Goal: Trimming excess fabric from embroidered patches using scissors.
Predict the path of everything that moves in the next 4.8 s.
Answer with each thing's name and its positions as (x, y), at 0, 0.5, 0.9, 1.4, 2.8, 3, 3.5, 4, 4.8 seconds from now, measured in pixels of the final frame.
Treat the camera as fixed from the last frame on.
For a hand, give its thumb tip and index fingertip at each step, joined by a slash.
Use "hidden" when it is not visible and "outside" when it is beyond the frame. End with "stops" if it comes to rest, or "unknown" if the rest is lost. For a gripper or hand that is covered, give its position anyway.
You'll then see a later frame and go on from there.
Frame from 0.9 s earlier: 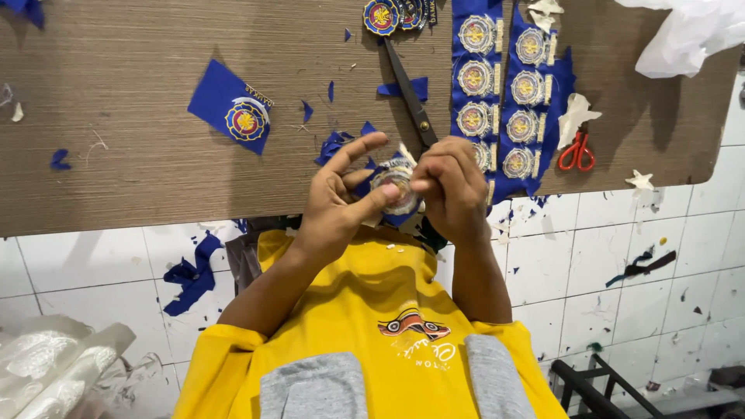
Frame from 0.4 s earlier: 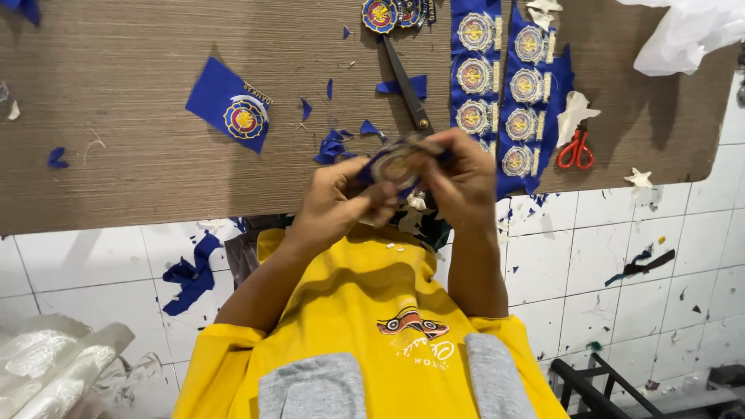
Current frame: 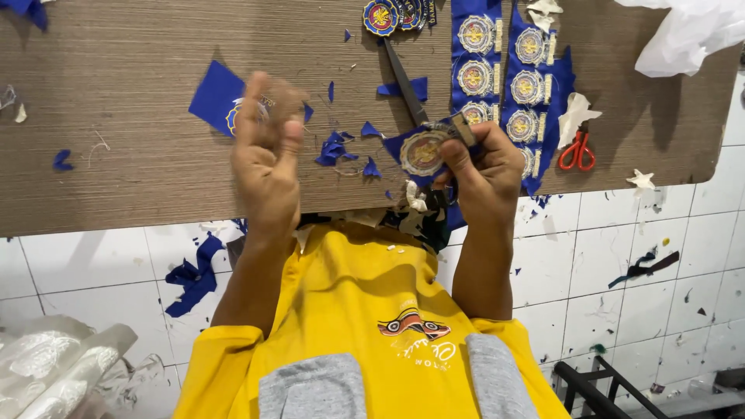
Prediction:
embroidered patch on blue fabric: (425, 152) (406, 183) (398, 184) (394, 182) (390, 174) (378, 158) (360, 136) (363, 142) (378, 153)
left hand: (299, 122)/(256, 78) (399, 178)/(401, 175) (388, 183)/(391, 177) (388, 179)/(390, 173) (390, 188)/(391, 183) (388, 171)/(384, 154) (365, 141)/(374, 138) (380, 153)/(381, 148) (362, 151)/(388, 162)
right hand: (450, 146)/(455, 144) (480, 130)/(482, 105) (472, 154)/(462, 112) (395, 177)/(400, 161) (506, 119)/(476, 86) (403, 182)/(411, 165) (418, 162)/(414, 159) (404, 190)/(413, 192) (386, 191)/(398, 172)

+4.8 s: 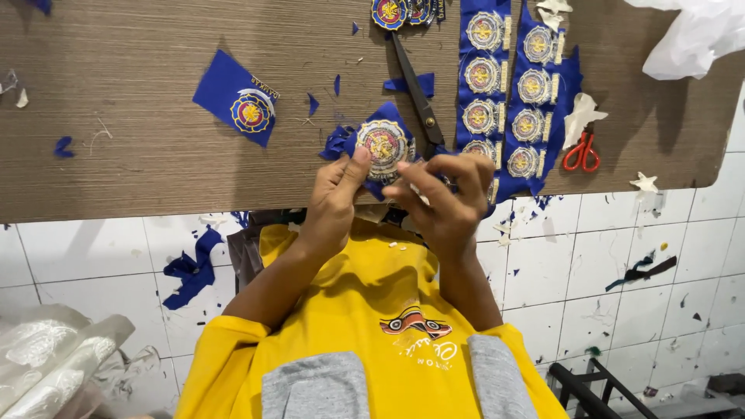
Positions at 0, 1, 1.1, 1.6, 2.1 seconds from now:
embroidered patch on blue fabric: (382, 145) (384, 146) (383, 149) (377, 155) (384, 164)
left hand: (366, 143)/(391, 156) (385, 166)/(385, 149) (386, 169)/(383, 150) (379, 176)/(370, 155) (387, 182)/(382, 165)
right hand: (389, 185)/(401, 166) (394, 168)/(399, 158) (395, 167)/(396, 162) (424, 170)/(419, 166) (396, 168)/(396, 171)

